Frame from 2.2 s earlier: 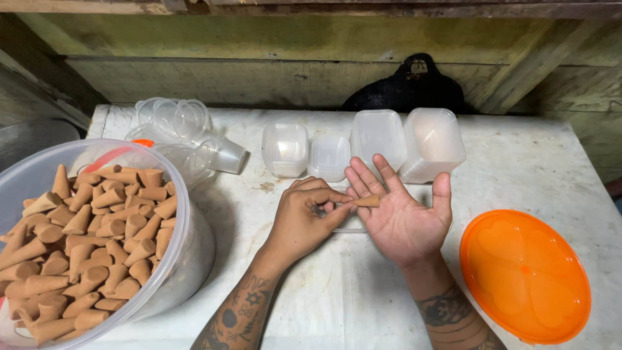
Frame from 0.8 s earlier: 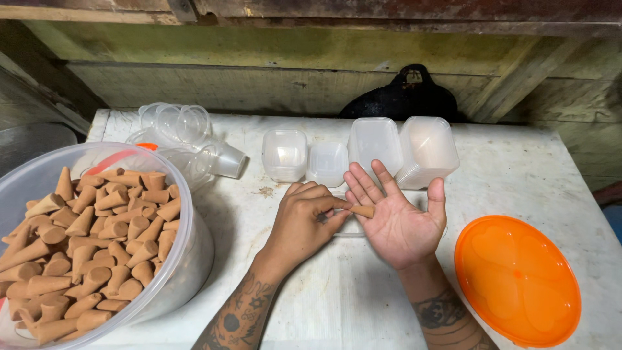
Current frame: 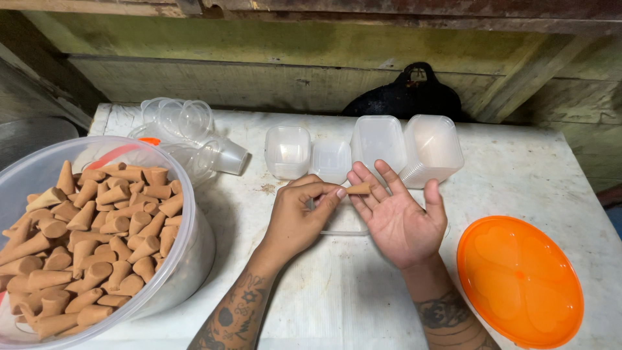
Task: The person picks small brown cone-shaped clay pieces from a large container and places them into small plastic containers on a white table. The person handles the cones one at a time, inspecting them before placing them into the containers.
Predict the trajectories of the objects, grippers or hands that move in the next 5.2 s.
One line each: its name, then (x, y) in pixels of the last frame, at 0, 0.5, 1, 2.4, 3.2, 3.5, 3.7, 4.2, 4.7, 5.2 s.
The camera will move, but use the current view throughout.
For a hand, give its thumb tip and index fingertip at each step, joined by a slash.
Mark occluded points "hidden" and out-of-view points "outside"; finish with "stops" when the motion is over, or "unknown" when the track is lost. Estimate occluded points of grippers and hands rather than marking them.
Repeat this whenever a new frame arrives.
small brown clay cone: (359, 190) (356, 192) (352, 196) (321, 219) (314, 219) (319, 216) (322, 214) (324, 211) (319, 218) (317, 220)
left hand: (341, 192)/(346, 192) (337, 190)/(342, 196) (332, 184)/(340, 181) (262, 163)/(340, 155) (252, 160)/(337, 151) (254, 161)/(339, 151) (253, 164)/(334, 150) stops
right hand: (439, 180)/(378, 161) (373, 201)/(359, 181) (355, 206)/(354, 193) (319, 233)/(327, 211) (321, 236)/(328, 215) (323, 229)/(331, 214) (328, 223)/(332, 210) (330, 221)/(332, 211) (320, 230)/(330, 216) (321, 233)/(329, 217)

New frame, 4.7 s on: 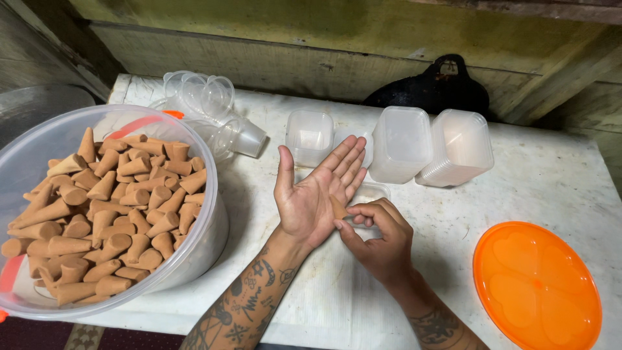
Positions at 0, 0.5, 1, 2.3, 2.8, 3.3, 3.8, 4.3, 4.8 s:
small brown clay cone: (338, 208) (335, 210) (340, 203) (354, 202) (385, 184) (382, 189) (372, 193) (371, 192) (384, 186)
left hand: (275, 150)/(357, 136) (275, 150)/(358, 137) (279, 152)/(358, 139) (296, 156)/(387, 166) (290, 144)/(378, 169) (300, 145)/(379, 180) (298, 144)/(382, 181) (306, 148)/(382, 180) (366, 186)/(368, 173)
right hand: (338, 220)/(349, 207) (339, 223)/(348, 208) (343, 214)/(349, 202) (350, 212)/(363, 201) (386, 195)/(389, 186) (379, 196)/(396, 184) (376, 197)/(387, 188) (376, 198)/(386, 188) (385, 193)/(394, 184)

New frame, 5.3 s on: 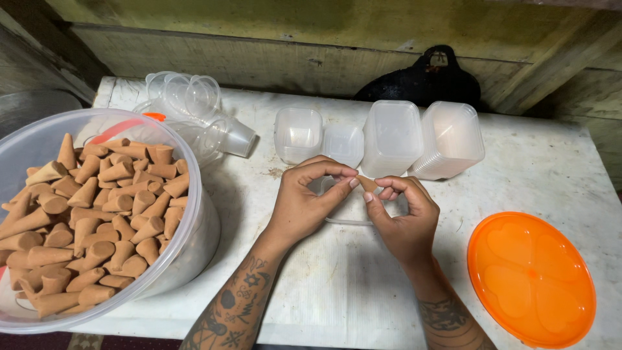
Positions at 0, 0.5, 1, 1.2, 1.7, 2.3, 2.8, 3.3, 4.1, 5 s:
small brown clay cone: (367, 184) (363, 187) (366, 193) (375, 200) (377, 202) (373, 202) (371, 201) (366, 193) (379, 187) (370, 181)
left hand: (356, 181)/(357, 173) (350, 181)/(351, 174) (353, 186)/(354, 177) (364, 192)/(363, 189) (366, 192)/(366, 191) (362, 190)/(362, 187) (359, 189)/(360, 187) (358, 189)/(360, 183) (350, 181)/(358, 171) (360, 190)/(359, 171)
right hand: (367, 192)/(377, 182) (430, 180)/(374, 156) (457, 180)/(390, 149) (471, 180)/(407, 142) (468, 194)/(409, 145) (462, 221)/(416, 154) (453, 217)/(407, 158) (360, 196)/(364, 186) (392, 183)/(386, 172) (379, 178)/(380, 171)

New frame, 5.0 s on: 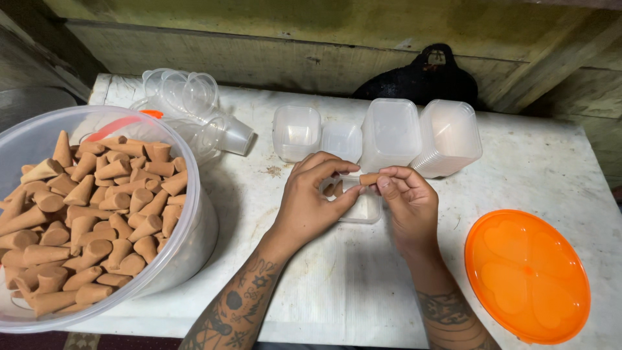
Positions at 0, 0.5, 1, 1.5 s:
left hand: (359, 188)/(358, 168) (344, 175)/(344, 157) (343, 175)/(343, 158) (345, 177)/(344, 163)
right hand: (378, 175)/(379, 169) (356, 193)/(356, 185) stops

